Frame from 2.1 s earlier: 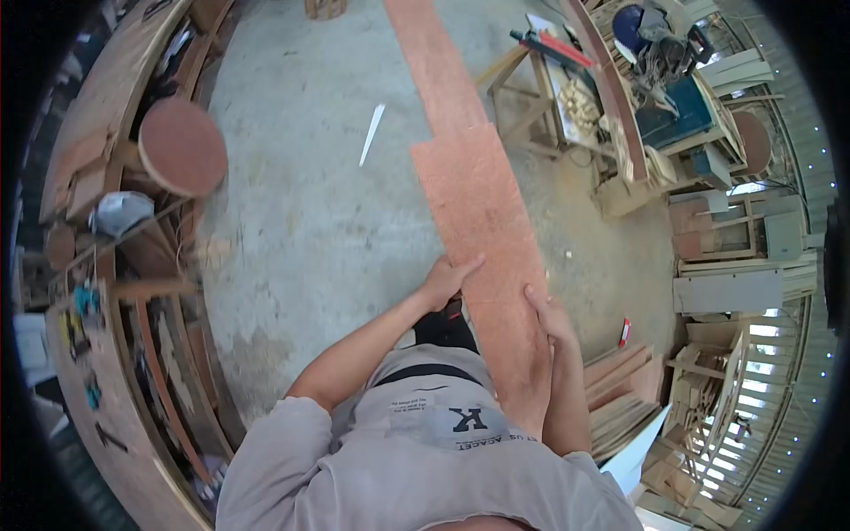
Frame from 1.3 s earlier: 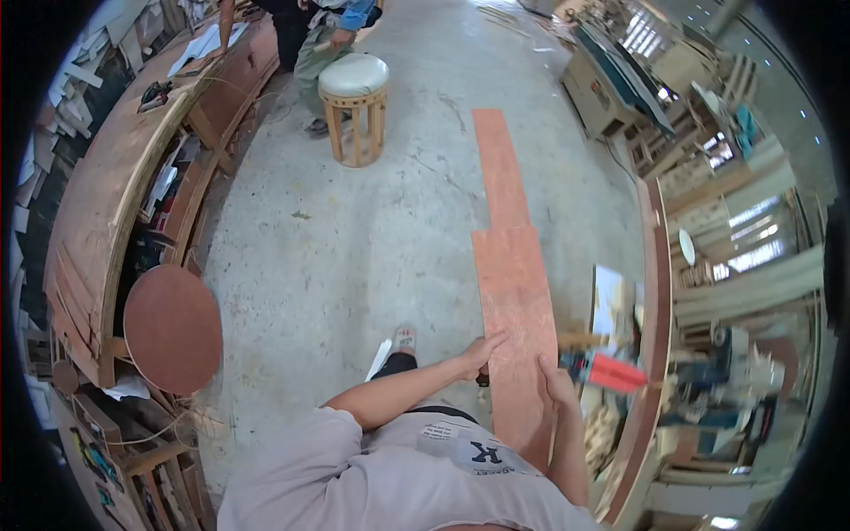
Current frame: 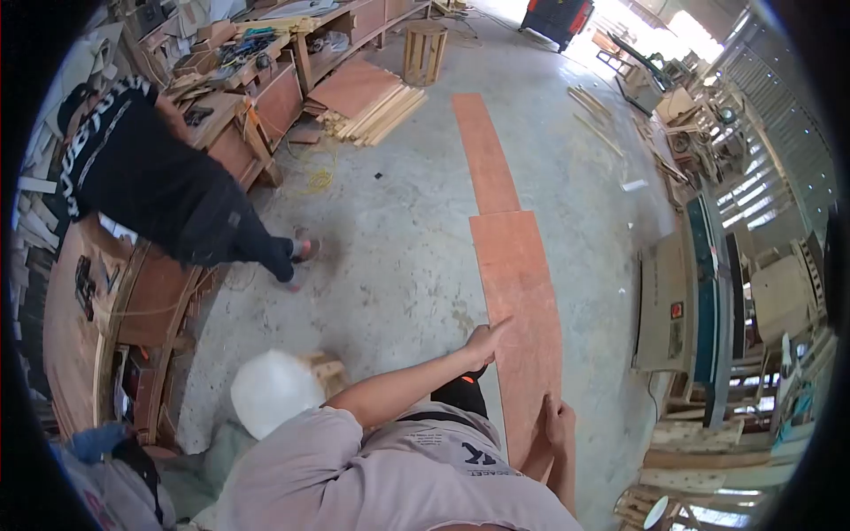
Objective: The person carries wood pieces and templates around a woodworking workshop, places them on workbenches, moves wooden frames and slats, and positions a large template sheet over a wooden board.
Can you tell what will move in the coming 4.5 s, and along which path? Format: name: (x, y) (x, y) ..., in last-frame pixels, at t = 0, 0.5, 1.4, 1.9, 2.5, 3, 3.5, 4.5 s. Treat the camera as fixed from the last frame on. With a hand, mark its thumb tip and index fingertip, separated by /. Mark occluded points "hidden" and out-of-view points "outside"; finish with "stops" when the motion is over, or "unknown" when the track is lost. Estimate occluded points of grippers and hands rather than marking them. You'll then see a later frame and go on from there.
wide curved plywood piece: (523, 319) (532, 112) (515, 26) (501, 5) (523, 22) (524, 32) (523, 30) (497, 3)
long narrow plywood strip: (494, 186) (504, 18) outside outside outside (529, 18) (529, 23) outside
black and orange tape measure: (473, 373) (518, 137) (515, 37) (504, 13) (474, 1) (489, 1) stops
marker pen: hidden hidden hidden hidden hidden outside (516, 21) outside
left hand: (510, 317)/(501, 339) (522, 110)/(522, 125) (514, 25)/(515, 35) (499, 4)/(503, 9) outside/(471, 0) outside/(489, 2) (521, 23)/(517, 21) outside/(491, 3)
right hand: (551, 395)/(547, 413) (570, 150)/(573, 168) (546, 38)/(550, 45) (529, 13)/(535, 20) (531, 23)/(534, 29) (528, 31)/(529, 38) (527, 36)/(527, 43) (526, 59)/(528, 64)

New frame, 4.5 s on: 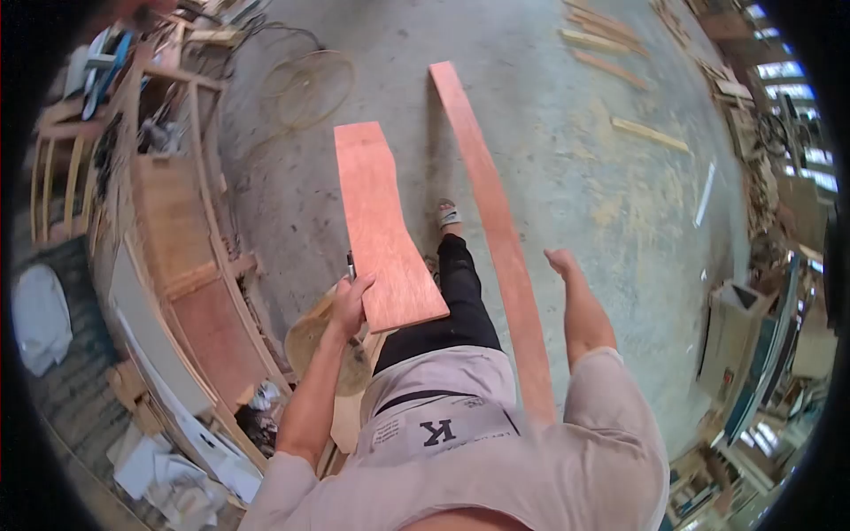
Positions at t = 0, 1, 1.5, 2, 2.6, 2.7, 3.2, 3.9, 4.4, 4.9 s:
wide curved plywood piece: (376, 228) (425, 165) (211, 103) (143, 202) (141, 186) (136, 193) (136, 252) hidden hidden hidden
black and orange tape measure: (348, 285) (305, 323) (290, 336) (224, 345) (266, 347) (264, 354) (289, 369) (320, 385) (348, 392) hidden
marker pen: (351, 265) (332, 302) (269, 344) (210, 357) (270, 373) (269, 375) (290, 378) (329, 386) (363, 397) (381, 424)
rectangular plywood panel: (360, 411) (360, 411) (360, 411) (360, 411) (360, 411) (360, 411) (360, 411) (360, 411) (369, 424) (389, 419)
left hand: (368, 278)/(376, 278) (345, 296)/(361, 310) (270, 334)/(279, 338) (206, 348)/(216, 347) (257, 366)/(267, 359) (257, 370)/(267, 362) (277, 376)/(284, 363) (323, 389)/(318, 382) (357, 396)/(353, 392) (370, 423)/(373, 417)
right hand: (539, 251)/(547, 260) (449, 162)/(456, 175) (249, 126)/(272, 131) (155, 201)/(167, 193) (141, 188)/(150, 178) (137, 197)/(148, 184) (135, 269)/(145, 256) (317, 386)/(315, 380) (342, 414)/(341, 414) (358, 423)/(361, 418)

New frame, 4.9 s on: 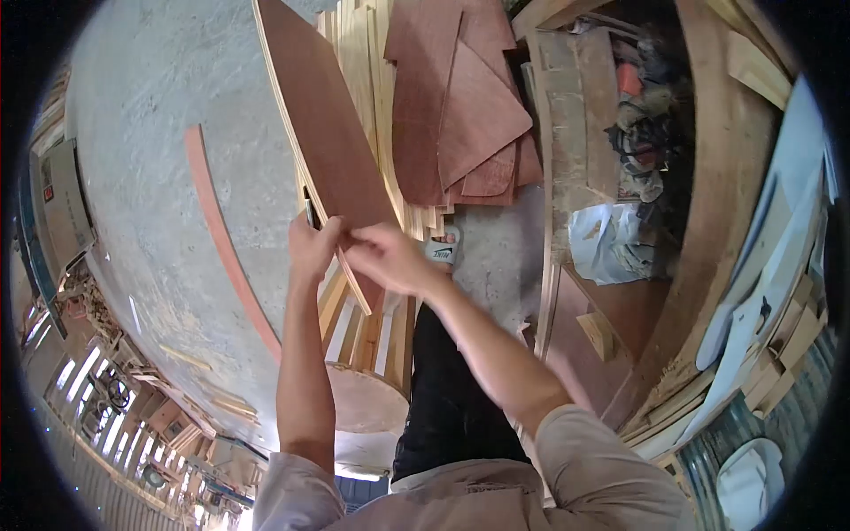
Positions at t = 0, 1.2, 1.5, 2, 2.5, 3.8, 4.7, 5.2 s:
black and orange tape measure: hidden hidden hidden (394, 337) (394, 345) outside (567, 497) (578, 492)
marker pen: (311, 214) (346, 222) (417, 218) (427, 305) (418, 323) outside (621, 416) (612, 402)
rectangular plywood panel: (329, 146) (341, 130) (408, 116) (455, 117) stops
triangular plywood piece: (478, 117) (442, 131) (521, 170) (566, 196) (541, 200) (531, 205) stops
large grey-faced board: (636, 436) (636, 436) (636, 436) (636, 436) (636, 436) (636, 436) (645, 376) (641, 366)
left hand: (338, 216)/(337, 218) (371, 229)/(368, 226) (451, 220)/(428, 223) (444, 311)/(436, 303) (435, 329)/(426, 324) outside (613, 424)/(605, 413) (603, 408)/(598, 392)
right hand: (356, 253)/(357, 242) (452, 164)/(460, 170) (537, 232)/(534, 228) (588, 239)/(594, 251) (568, 228)/(568, 233) outside/(604, 528) (568, 494)/(566, 486) (578, 485)/(572, 489)

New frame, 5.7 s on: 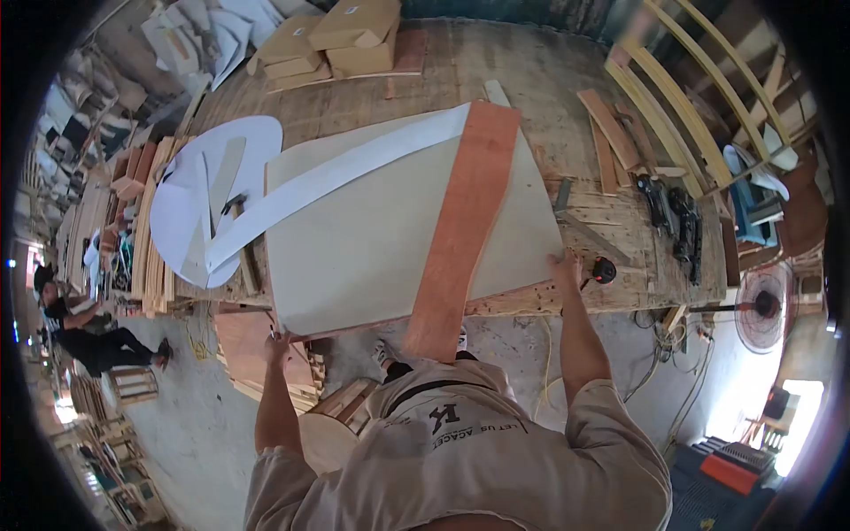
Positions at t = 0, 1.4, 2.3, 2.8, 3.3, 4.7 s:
marker pen: (272, 335) (209, 260) (167, 262) (93, 245) hidden (161, 502)
large grey-faced board: (398, 223) (380, 232) (343, 233) (353, 237) (356, 224) hidden
large white oval sheet: (212, 199) (212, 199) (223, 206) (164, 202) (89, 310) (149, 468)
long white curved template strip: (332, 173) (297, 206) (267, 203) (267, 203) (267, 203) hidden
grey curved template: (219, 192) (219, 192) (219, 192) (198, 219) (212, 202) hidden
left hand: (289, 331)/(285, 336) (217, 259)/(218, 267) (166, 253)/(175, 255) (92, 233)/(98, 243) (38, 348)/(43, 357) (161, 498)/(162, 501)
right hand: (550, 255)/(567, 249) (342, 201)/(348, 213) (283, 227)/(290, 238) (284, 227)/(291, 239) (296, 204)/(301, 215) (140, 427)/(145, 424)

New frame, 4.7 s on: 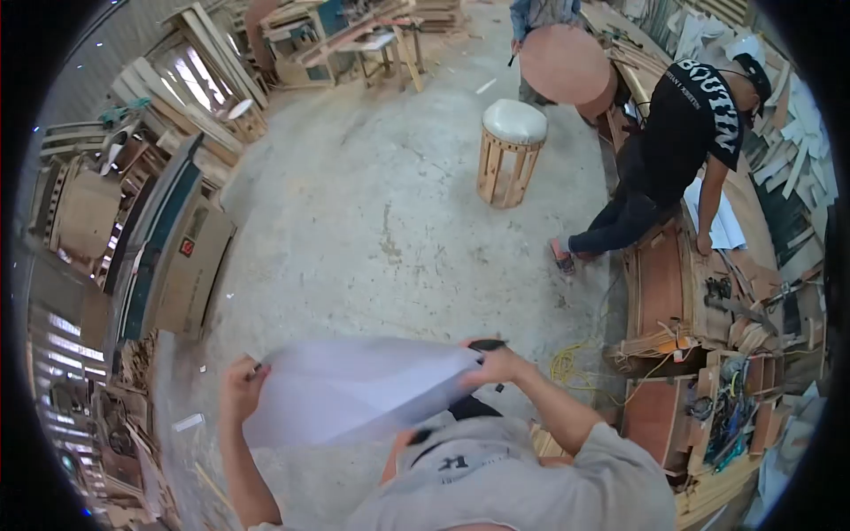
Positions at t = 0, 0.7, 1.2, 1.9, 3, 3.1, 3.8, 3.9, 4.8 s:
marker pen: (255, 370) (312, 95) (341, 42) (440, 6) (458, 6) (459, 4) (447, 6) (444, 17) outside
large white oval sheet: (356, 389) (371, 96) (436, 62) (516, 43) (534, 34) (535, 33) (529, 3) (529, 3) outside
left hand: (265, 371)/(257, 374) (320, 97)/(308, 98) (350, 42)/(347, 43) (445, 7)/(444, 9) (463, 8)/(461, 10) (465, 5)/(464, 7) (451, 6)/(451, 8) (449, 16)/(447, 18) (456, 3)/(460, 5)
right hand: (464, 370)/(460, 356) (435, 118)/(441, 123) (478, 50)/(482, 55) (528, 30)/(530, 34) (543, 19)/(546, 22) (544, 19)/(546, 22) outside outside outside

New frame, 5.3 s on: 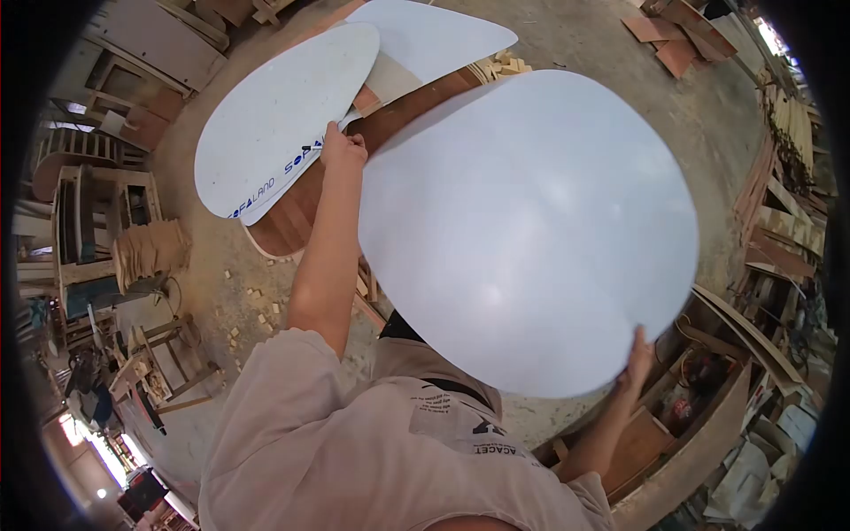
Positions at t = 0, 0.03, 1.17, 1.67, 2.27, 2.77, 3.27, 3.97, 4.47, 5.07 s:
marker pen: (312, 146) (313, 145) (396, 368) (411, 432) (331, 471) (330, 469) (238, 482) (229, 476) (216, 489) (223, 477)
bunch of white templates with blue lettering: (292, 119) (294, 119) (325, 165) (325, 165) hidden hidden hidden hidden hidden hidden
left hand: (334, 121)/(336, 127) (334, 121)/(336, 127) (406, 368)/(409, 372) (415, 419)/(418, 423) (329, 464)/(330, 462) (319, 463)/(320, 461) (236, 478)/(239, 476) (224, 476)/(225, 470) (213, 488)/(212, 482) (221, 475)/(220, 474)
right hand: (641, 326)/(637, 322) (629, 320)/(625, 315) (544, 277)/(542, 273) (485, 258)/(484, 252) (278, 314)/(283, 312) (215, 402)/(217, 399) (219, 383)/(221, 379) (163, 421)/(165, 419) (165, 414)/(167, 411) (160, 448)/(161, 445)

